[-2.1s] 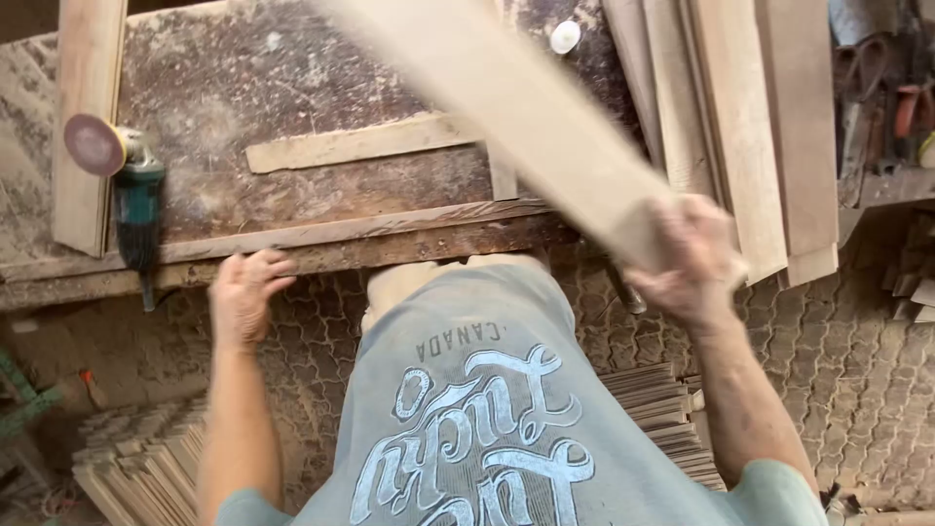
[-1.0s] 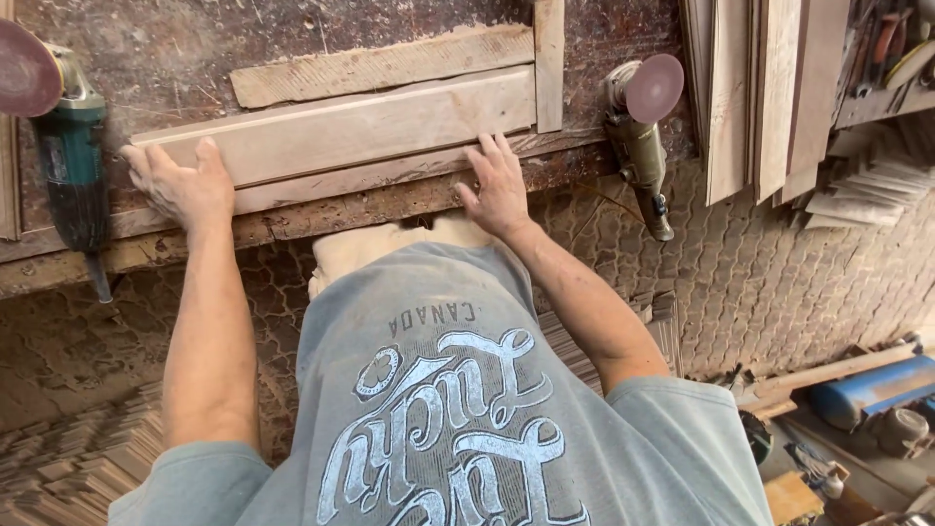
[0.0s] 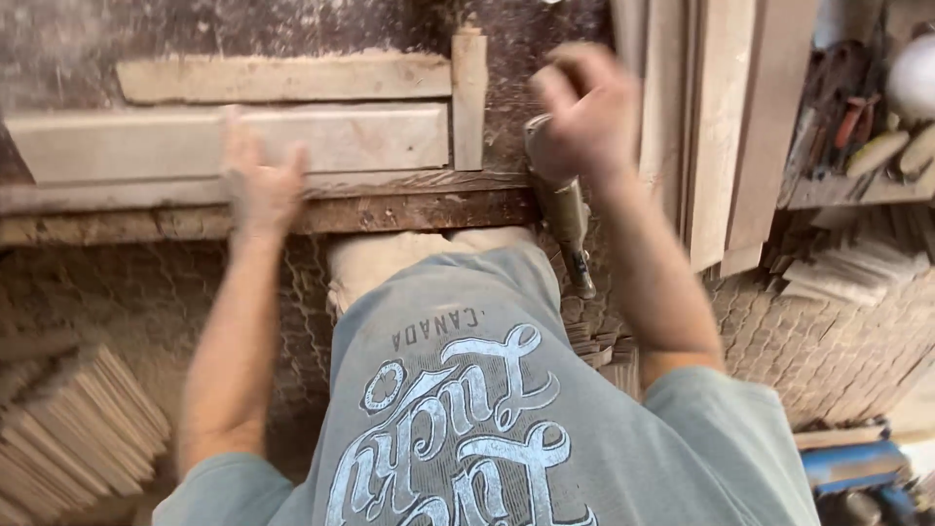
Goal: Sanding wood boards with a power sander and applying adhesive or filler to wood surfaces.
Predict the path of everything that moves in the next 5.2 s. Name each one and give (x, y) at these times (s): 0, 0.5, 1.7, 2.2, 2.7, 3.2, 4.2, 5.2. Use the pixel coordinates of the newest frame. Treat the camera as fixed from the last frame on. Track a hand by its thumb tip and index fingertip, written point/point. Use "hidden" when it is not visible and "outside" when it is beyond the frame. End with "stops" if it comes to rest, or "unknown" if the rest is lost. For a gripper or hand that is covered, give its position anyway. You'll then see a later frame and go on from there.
pale wooden board with an angled end and a knot: (231, 143) (213, 117) stops
small white glue bottle: hidden hidden (301, 183) (316, 142) (321, 154) (377, 171) (383, 160) hidden
left hand: (295, 141)/(250, 117) (378, 166)/(353, 147) (300, 183)/(281, 153) (319, 160)/(315, 132) (328, 174)/(325, 148) (392, 178)/(366, 179) (392, 177)/(388, 176) (114, 497)/(92, 508)

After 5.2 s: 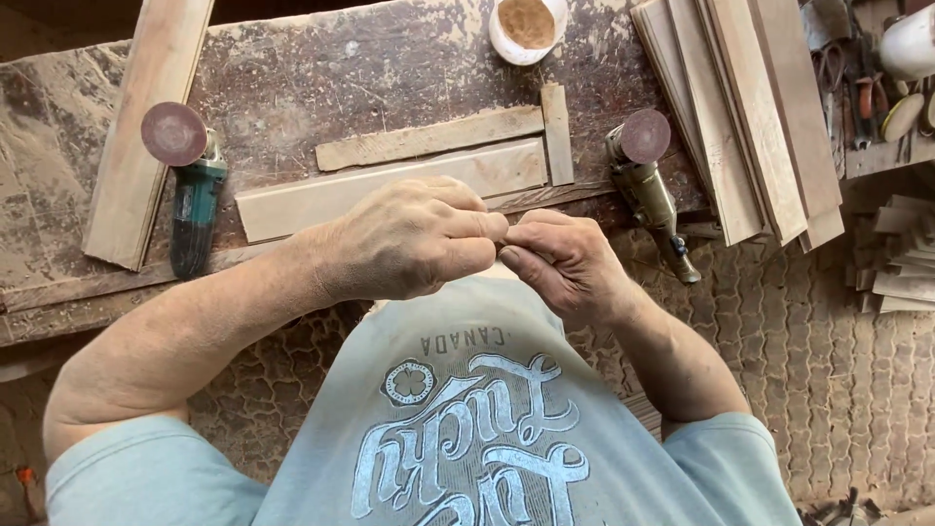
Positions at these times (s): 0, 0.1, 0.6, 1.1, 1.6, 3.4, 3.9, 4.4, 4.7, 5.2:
small white glue bottle: hidden hidden hidden hidden (511, 228) (483, 210) (466, 225) (444, 243) (450, 228) (447, 230)
left hand: (490, 235)/(468, 256) (477, 244)/(459, 266) (453, 291)/(443, 315) (367, 258)/(360, 266) (521, 230)/(511, 224) (488, 208)/(485, 223) (474, 221)/(469, 238) (453, 238)/(446, 240) (460, 222)/(454, 230) (456, 225)/(449, 228)
right hand: (504, 251)/(490, 249) (497, 261)/(485, 258) (480, 292)/(471, 286) (521, 243)/(515, 233) (528, 210)/(527, 206) (665, 149)/(685, 115) unknown

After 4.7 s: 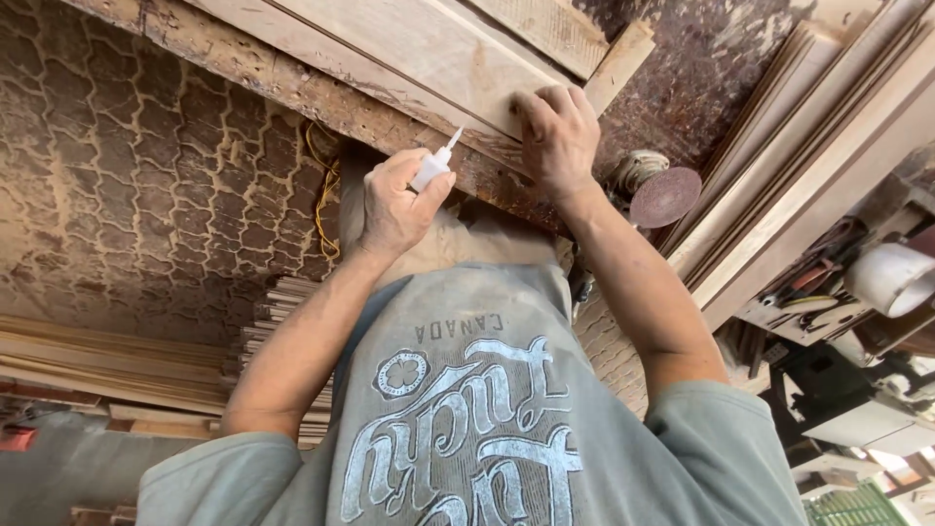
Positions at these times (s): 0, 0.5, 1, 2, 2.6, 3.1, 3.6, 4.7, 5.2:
small white glue bottle: (431, 169) (425, 167) (455, 164) (497, 151) (505, 188) (721, 159) (670, 115) stops
olive and silver disc sander: (628, 205) (628, 205) (628, 205) (628, 205) (628, 205) (628, 205) (628, 205) (200, 86) (138, 24)
left hand: (450, 177)/(435, 177) (443, 179)/(429, 164) (477, 176)/(467, 158) (514, 160)/(490, 168) (520, 201)/(513, 178) (528, 216)/(522, 187) (461, 216)/(446, 201) unknown
right hand: (523, 98)/(515, 94) (467, 175)/(523, 111) (459, 156)/(526, 108) (479, 219)/(500, 192) (507, 229)/(520, 194) (694, 156)/(739, 142) (651, 191)/(676, 183) (194, 156)/(219, 76) (55, 93)/(70, 44)

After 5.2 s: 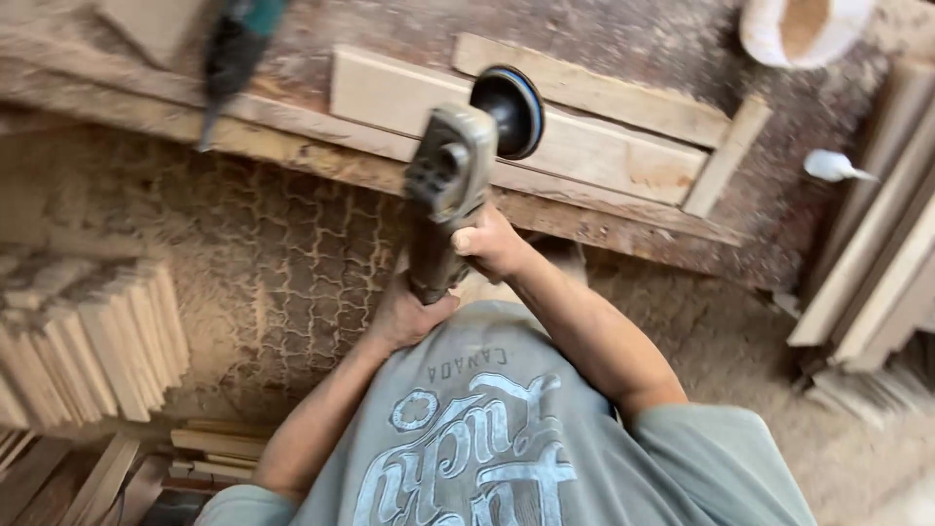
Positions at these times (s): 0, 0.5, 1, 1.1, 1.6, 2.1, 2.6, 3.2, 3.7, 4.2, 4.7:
olive and silver disc sander: (446, 197) (340, 176) (466, 200) (418, 181) (486, 207) (645, 222) (616, 209) (496, 192) (291, 167) (603, 223) (382, 168)
left hand: (459, 304)/(443, 291) (359, 257)/(386, 284) (447, 276)/(435, 286) (415, 263)/(417, 288) (470, 283)/(462, 312) (601, 287)/(577, 300) (588, 279)/(576, 301) (481, 264)/(465, 282) (302, 253)/(336, 288) (556, 283)/(527, 285) (383, 255)/(377, 279)
right hand: (432, 250)/(429, 219) (313, 198)/(329, 177) (440, 213)/(445, 204) (387, 201)/(396, 188) (464, 239)/(473, 212) (628, 244)/(634, 222) (599, 235)/(604, 208) (470, 219)/(475, 202) (261, 201)/(285, 175) (583, 235)/(584, 219) (351, 208)/(363, 181)

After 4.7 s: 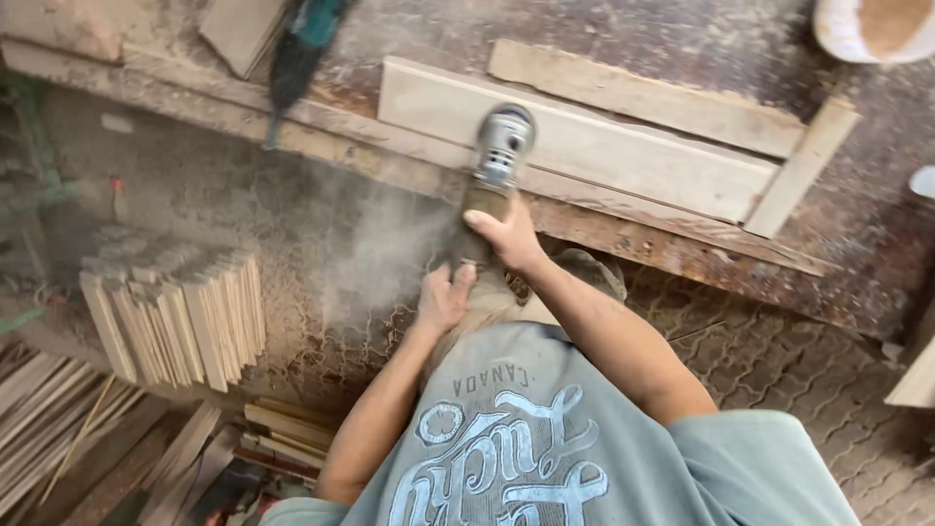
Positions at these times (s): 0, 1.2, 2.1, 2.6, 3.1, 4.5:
pale wooden board with an angled end and a knot: (577, 142) (577, 142) (577, 142) (577, 142) (577, 142) (605, 131)
olive and silver disc sander: (491, 187) (671, 261) (410, 203) (670, 269) (440, 212) (852, 345)
left hand: (477, 268)/(467, 290) (624, 323)/(589, 326) (403, 279)/(412, 317) (613, 321)/(582, 315) (423, 282)/(412, 298) (569, 145)/(543, 134)
right hand: (458, 221)/(471, 198) (645, 278)/(653, 262) (386, 238)/(406, 208) (643, 283)/(647, 265) (409, 246)/(420, 223) (836, 364)/(849, 304)

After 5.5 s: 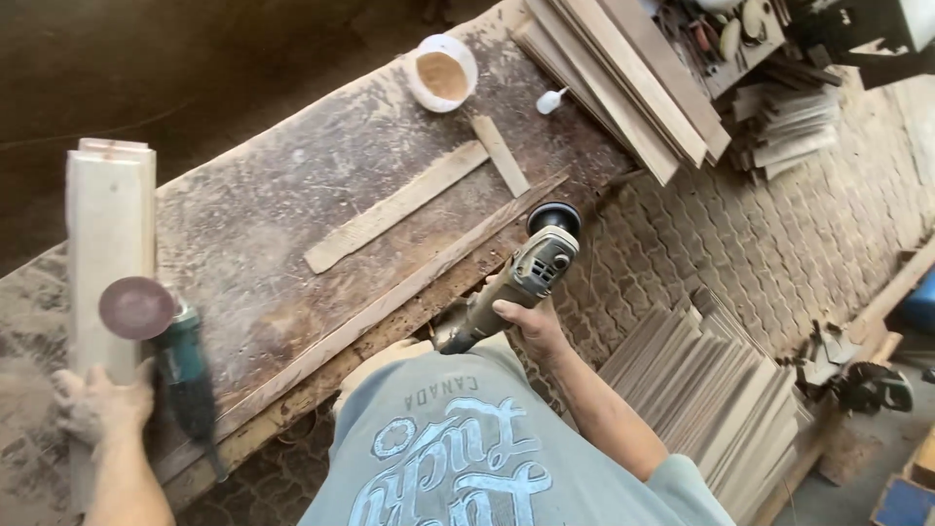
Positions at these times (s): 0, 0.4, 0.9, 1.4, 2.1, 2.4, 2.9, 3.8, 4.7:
pale wooden board with an angled end and a knot: (111, 314) (158, 299) (158, 299) (158, 299) (158, 299) hidden hidden hidden hidden
olive and silver disc sander: (514, 285) (535, 242) (452, 233) (428, 264) (401, 334) (379, 381) (331, 421) (275, 364) (276, 325)
pinkish wooden board with a brown streak: hidden hidden hidden (605, 98) (412, 222) (372, 248) (364, 262) (390, 274) (390, 274)
left hand: (150, 358)/(103, 383) (265, 313)/(248, 295) (479, 237)/(439, 223) (460, 260)/(418, 252) (442, 314)/(408, 324) (412, 362)/(377, 368) (354, 413)/(332, 412) (302, 368)/(266, 357) (300, 338)/(260, 330)
right hand: (500, 312)/(504, 273) (515, 272)/(515, 241) (558, 219)/(551, 195) (668, 157)/(672, 149) (519, 196)/(539, 181) (439, 202)/(454, 184) (381, 268)/(350, 242) (411, 371)/(407, 363) (516, 294)/(514, 284)

